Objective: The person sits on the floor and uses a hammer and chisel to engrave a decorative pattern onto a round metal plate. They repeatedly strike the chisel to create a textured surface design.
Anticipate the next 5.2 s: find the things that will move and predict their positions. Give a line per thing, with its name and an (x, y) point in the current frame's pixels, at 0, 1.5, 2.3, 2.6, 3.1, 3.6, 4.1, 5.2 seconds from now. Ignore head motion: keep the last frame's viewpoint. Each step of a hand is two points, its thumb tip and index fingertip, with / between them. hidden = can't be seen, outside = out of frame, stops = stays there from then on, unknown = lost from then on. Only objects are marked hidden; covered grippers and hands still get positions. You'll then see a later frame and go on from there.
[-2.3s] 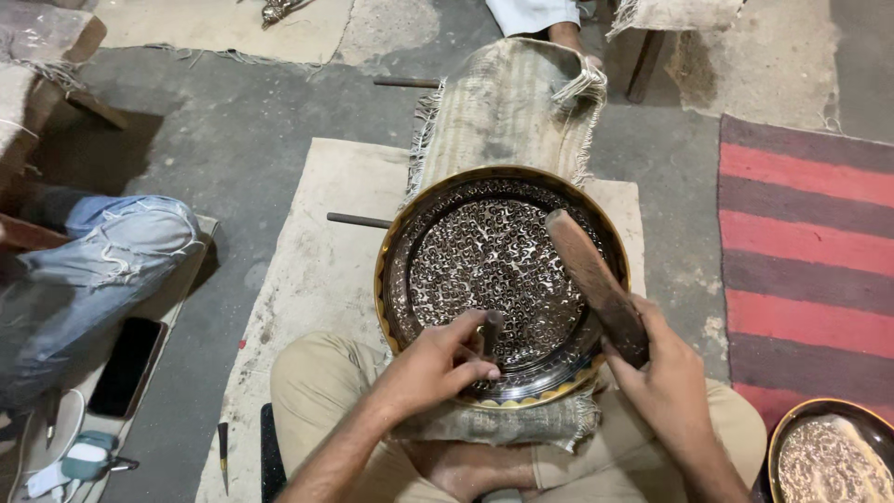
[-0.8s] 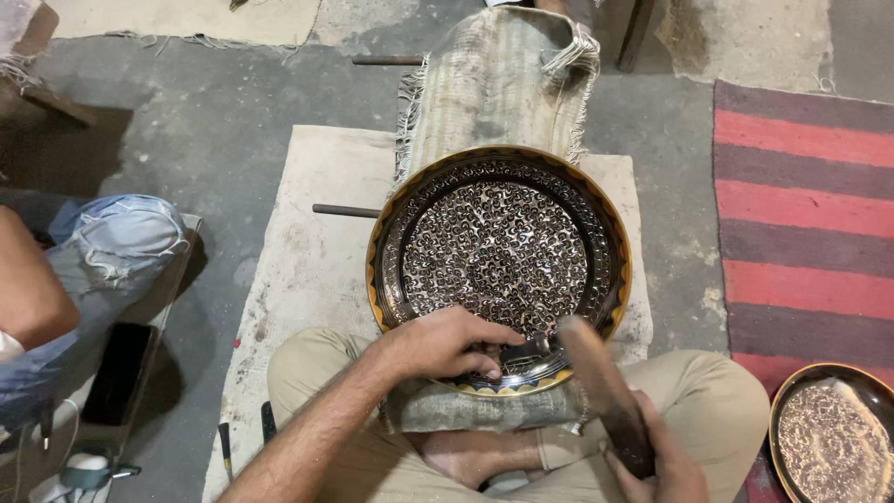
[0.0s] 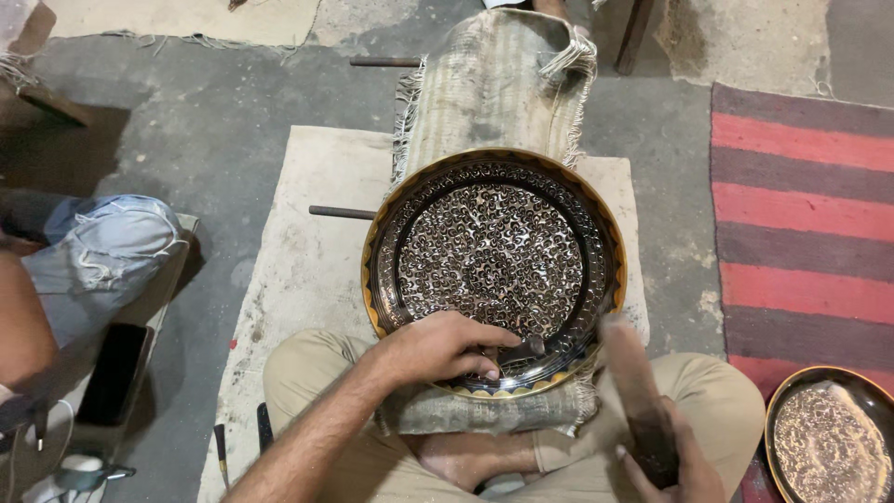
wooden mallet stick: (640, 402) (574, 277) (553, 276) (567, 275) (612, 265) (601, 262) (561, 260) (592, 270)
small metal chisel: (518, 351) (444, 339) (449, 335) (451, 334) (450, 333) (440, 340) (452, 339) (449, 342)
left hand: (499, 377)/(520, 342) (464, 349)/(438, 318) (469, 350)/(441, 319) (470, 350)/(445, 317) (470, 353)/(447, 322) (468, 348)/(437, 332) (475, 350)/(444, 323) (477, 352)/(448, 324)
right hand: (623, 457)/(661, 402) (603, 290)/(539, 240) (594, 307)/(539, 234) (603, 307)/(545, 237) (632, 270)/(573, 236) (625, 273)/(567, 235) (599, 283)/(552, 223) (606, 273)/(545, 239)

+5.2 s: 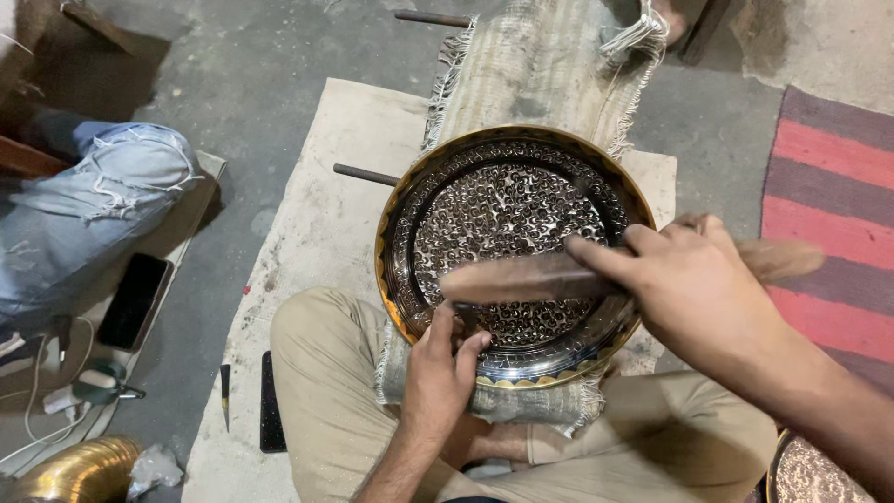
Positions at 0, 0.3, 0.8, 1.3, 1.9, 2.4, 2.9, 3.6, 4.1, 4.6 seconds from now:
wooden mallet stick: (617, 271) (580, 252) (653, 258) (593, 247) (592, 267) (628, 271) (623, 270) (624, 264) (630, 294) (634, 405)
small metal chisel: (457, 321) (466, 316) (453, 320) (466, 323) (470, 324) (473, 319) (475, 317) (465, 327) (441, 315) (520, 326)
left hand: (483, 335)/(459, 303) (483, 334)/(461, 293) (480, 338)/(451, 310) (491, 341)/(460, 307) (490, 343)/(462, 304) (493, 339)/(470, 307) (494, 339)/(472, 300) (493, 343)/(463, 314) (469, 324)/(446, 301) (499, 361)/(519, 318)
right hand: (631, 277)/(573, 232) (620, 294)/(579, 210) (655, 266)/(585, 222) (628, 273)/(590, 194) (630, 292)/(580, 224) (638, 282)/(595, 233) (628, 277)/(589, 223) (638, 279)/(581, 223) (651, 322)/(623, 254) (595, 465)/(622, 424)

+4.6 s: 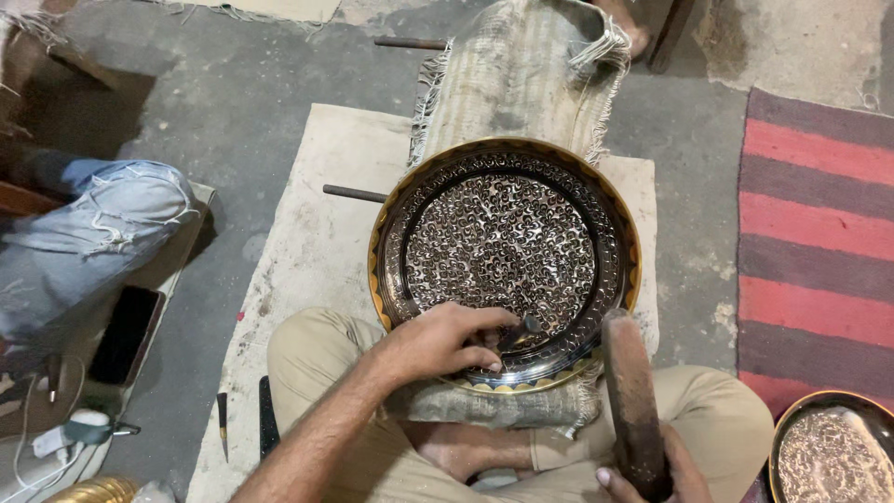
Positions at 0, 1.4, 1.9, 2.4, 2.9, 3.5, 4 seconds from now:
wooden mallet stick: (634, 405) (600, 384) (605, 392) (624, 393) (635, 387) (600, 398) (658, 404)
small metal chisel: (515, 333) (520, 340) (519, 341) (527, 345) stops
left hand: (497, 369)/(514, 325) (499, 364)/(522, 328) (499, 366)/(520, 331) (506, 370)/(528, 332) (501, 371)/(524, 336) (503, 373)/(529, 339) (502, 371)/(529, 341)
right hand: (601, 468)/(624, 425) (619, 436)/(646, 383) (626, 443)/(651, 387) (628, 451)/(654, 390) (604, 439)/(633, 391) (608, 449)/(638, 394) (624, 466)/(652, 399)

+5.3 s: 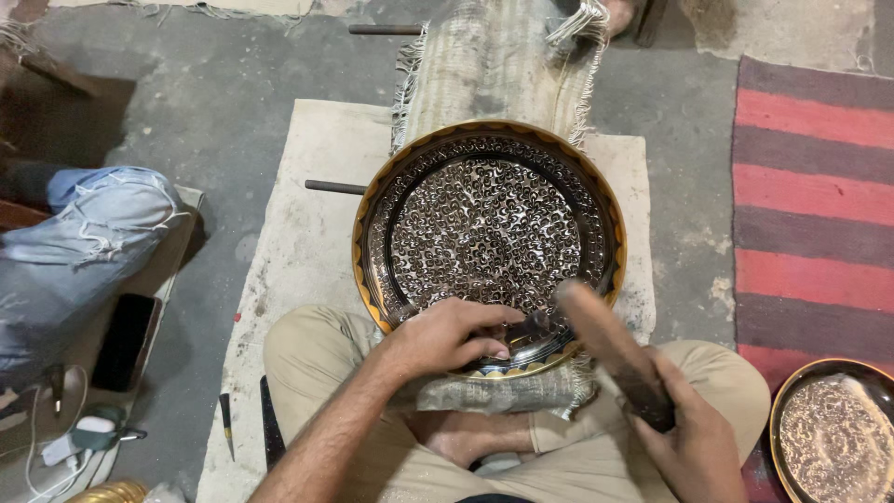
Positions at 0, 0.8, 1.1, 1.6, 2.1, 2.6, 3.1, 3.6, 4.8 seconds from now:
wooden mallet stick: (617, 355) (648, 361) (606, 364) (647, 364) (643, 346) (644, 344) (608, 362) (625, 361) (597, 300)
small metal chisel: (522, 330) (524, 330) (522, 331) (524, 328) (524, 322) (525, 322) (523, 328) (526, 328) (512, 311)
left hand: (506, 354)/(523, 318) (503, 355)/(521, 321) (504, 354)/(521, 322) (504, 354)/(520, 322) (511, 352)/(528, 314) (511, 351)/(527, 313) (510, 353)/(528, 318) (511, 352)/(526, 316) (504, 346)/(509, 303)
right hand: (627, 410)/(658, 356) (627, 413)/(659, 356) (624, 413)/(655, 358) (630, 408)/(655, 362) (634, 408)/(667, 349) (629, 401)/(652, 348) (632, 411)/(656, 355) (634, 419)/(654, 362) (584, 360)/(615, 311)

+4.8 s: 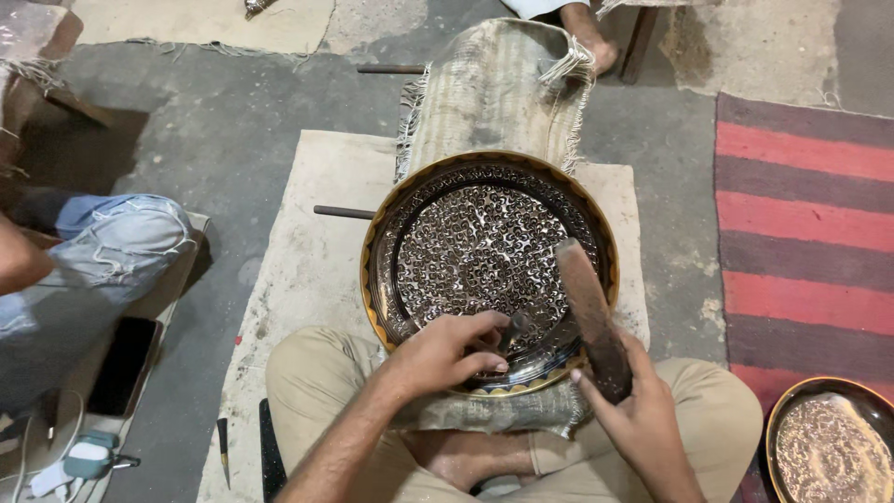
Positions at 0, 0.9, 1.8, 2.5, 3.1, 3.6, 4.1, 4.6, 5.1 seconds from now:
wooden mallet stick: (592, 321) (604, 372) (611, 394) (693, 401) (577, 299) (598, 314) (582, 296) (572, 327) (583, 347)
small metal chisel: (510, 333) (527, 349) (526, 355) (529, 355) (480, 315) (503, 330) stops
left hand: (503, 367)/(507, 324) (510, 369)/(529, 337) (509, 372)/(532, 342) (511, 373)/(530, 342) (489, 349)/(473, 310) (502, 362)/(499, 315) (503, 362)/(500, 315) (502, 364)/(501, 319) (501, 364)/(500, 323)
right hand: (582, 381)/(610, 333) (615, 421)/(638, 377) (632, 446)/(658, 395) (639, 441)/(667, 400) (580, 357)/(601, 315) (611, 395)/(626, 312) (603, 379)/(602, 285) (606, 389)/(608, 299) (629, 407)/(625, 318)

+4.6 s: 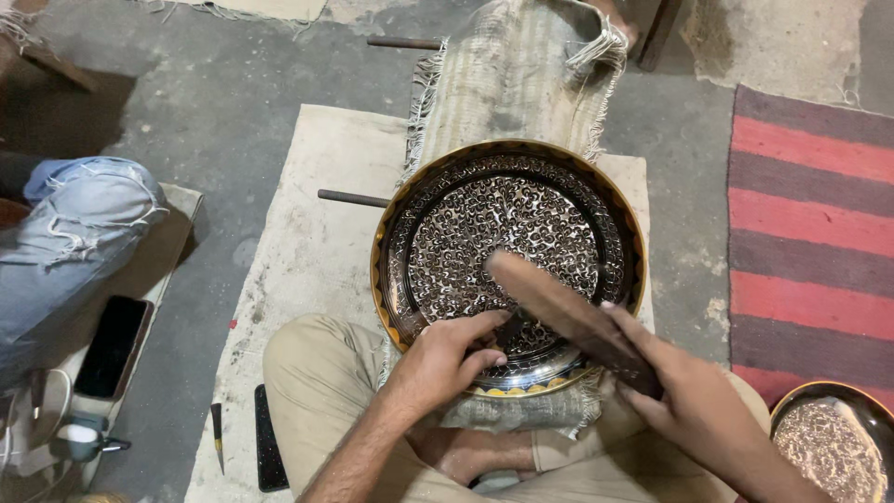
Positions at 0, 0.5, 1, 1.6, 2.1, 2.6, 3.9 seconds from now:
wooden mallet stick: (578, 323) (587, 343) (637, 307) (635, 293) (596, 279) (610, 286) (619, 276)
small metal chisel: (507, 326) (505, 329) (507, 328) (460, 328) (450, 329) stops
left hand: (506, 358)/(506, 313) (505, 358)/(505, 316) (504, 356)/(501, 314) (480, 347)/(455, 311) (477, 346)/(449, 319) (475, 343)/(450, 320) (472, 343)/(439, 316)
right hand: (610, 387)/(617, 296) (630, 404)/(631, 315) (644, 391)/(649, 302) (650, 306)/(609, 256) (597, 303)/(549, 231) (616, 305)/(562, 243) (640, 301)/(604, 242)

